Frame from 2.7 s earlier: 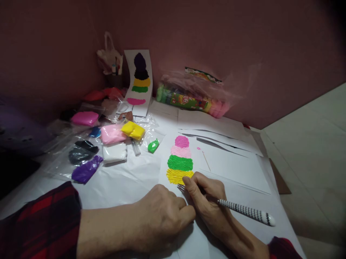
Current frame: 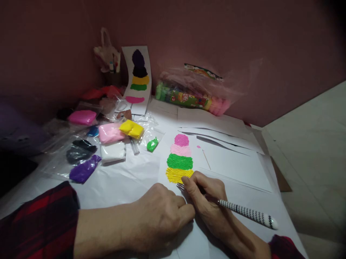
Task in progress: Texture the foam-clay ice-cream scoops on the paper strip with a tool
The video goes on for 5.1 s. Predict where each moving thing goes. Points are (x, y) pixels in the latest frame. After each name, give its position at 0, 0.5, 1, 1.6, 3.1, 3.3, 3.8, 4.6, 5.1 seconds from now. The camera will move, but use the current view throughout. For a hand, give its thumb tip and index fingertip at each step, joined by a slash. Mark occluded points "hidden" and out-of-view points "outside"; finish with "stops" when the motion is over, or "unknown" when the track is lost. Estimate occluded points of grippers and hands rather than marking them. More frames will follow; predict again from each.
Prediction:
left hand: (171, 220)/(179, 224) (171, 221)/(178, 225) (171, 221)/(179, 225) (173, 220)/(180, 225) (173, 221)/(180, 225) (172, 221)/(179, 225) (172, 221)/(179, 225) (173, 220)/(179, 224) (179, 225)/(180, 228)
right hand: (184, 178)/(196, 199) (185, 177)/(196, 199) (184, 178)/(196, 200) (184, 177)/(195, 199) (184, 178)/(195, 201) (184, 178)/(196, 200) (184, 178)/(195, 200) (184, 177)/(196, 199) (193, 173)/(195, 197)

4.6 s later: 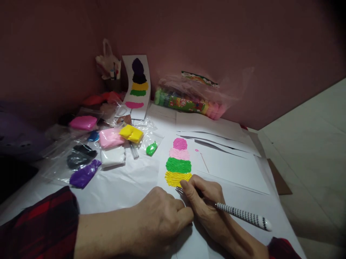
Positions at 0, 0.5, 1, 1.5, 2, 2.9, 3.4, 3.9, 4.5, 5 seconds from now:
metal fork with black-and-white patterned handle: (223, 206) (226, 202) (230, 198) (222, 193) (218, 190) (219, 187) (220, 190) (219, 187) (222, 187) (224, 188)
left hand: (172, 224)/(179, 228) (178, 229)/(180, 232) (182, 228)/(192, 220) (184, 222)/(190, 218) (185, 222)/(188, 222) (185, 220)/(191, 217) (184, 220)/(190, 219) (183, 221)/(189, 225) stops
right hand: (182, 181)/(195, 203) (191, 177)/(194, 200) (200, 171)/(196, 191) (200, 166)/(190, 186) (194, 167)/(190, 191) (195, 163)/(194, 188) (194, 165)/(192, 188) (193, 164)/(192, 188) (198, 164)/(194, 187) (202, 164)/(194, 188)

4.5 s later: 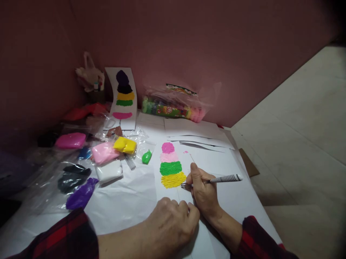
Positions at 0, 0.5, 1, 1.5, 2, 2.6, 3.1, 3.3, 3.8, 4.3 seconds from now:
metal fork with black-and-white patterned handle: (211, 181) (213, 181) (208, 188) (206, 188) (208, 188) (208, 187) (216, 184) (216, 181) (216, 178) (212, 179)
right hand: (191, 165)/(190, 185) (194, 164)/(190, 186) (180, 175)/(186, 190) (178, 175)/(187, 190) (181, 174)/(192, 192) (182, 171)/(190, 190) (189, 167)/(192, 186) (190, 165)/(191, 183) (194, 162)/(194, 183) (190, 163)/(192, 185)

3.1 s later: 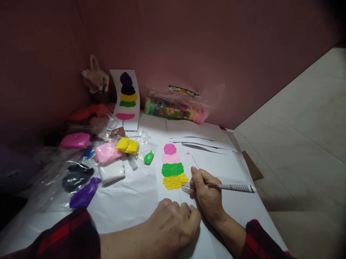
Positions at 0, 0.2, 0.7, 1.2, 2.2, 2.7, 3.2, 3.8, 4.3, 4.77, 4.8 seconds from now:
metal fork with black-and-white patterned handle: (218, 186) (219, 184) (219, 181) (214, 181) stops
right hand: (191, 169)/(194, 188) (192, 166)/(193, 185) (197, 164)/(196, 185) (192, 165)/(194, 187) stops

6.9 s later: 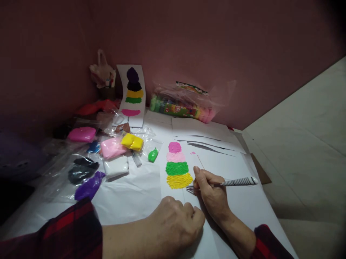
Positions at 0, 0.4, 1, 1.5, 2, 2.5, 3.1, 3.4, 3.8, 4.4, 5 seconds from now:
right hand: (194, 167)/(199, 191) (192, 168)/(198, 190) (194, 167)/(199, 189) (197, 166)/(200, 189) (198, 165)/(200, 188) (198, 164)/(200, 187) (199, 164)/(201, 187) (199, 164)/(201, 186) (197, 165)/(201, 187) (197, 165)/(201, 187) (201, 164)/(203, 186)

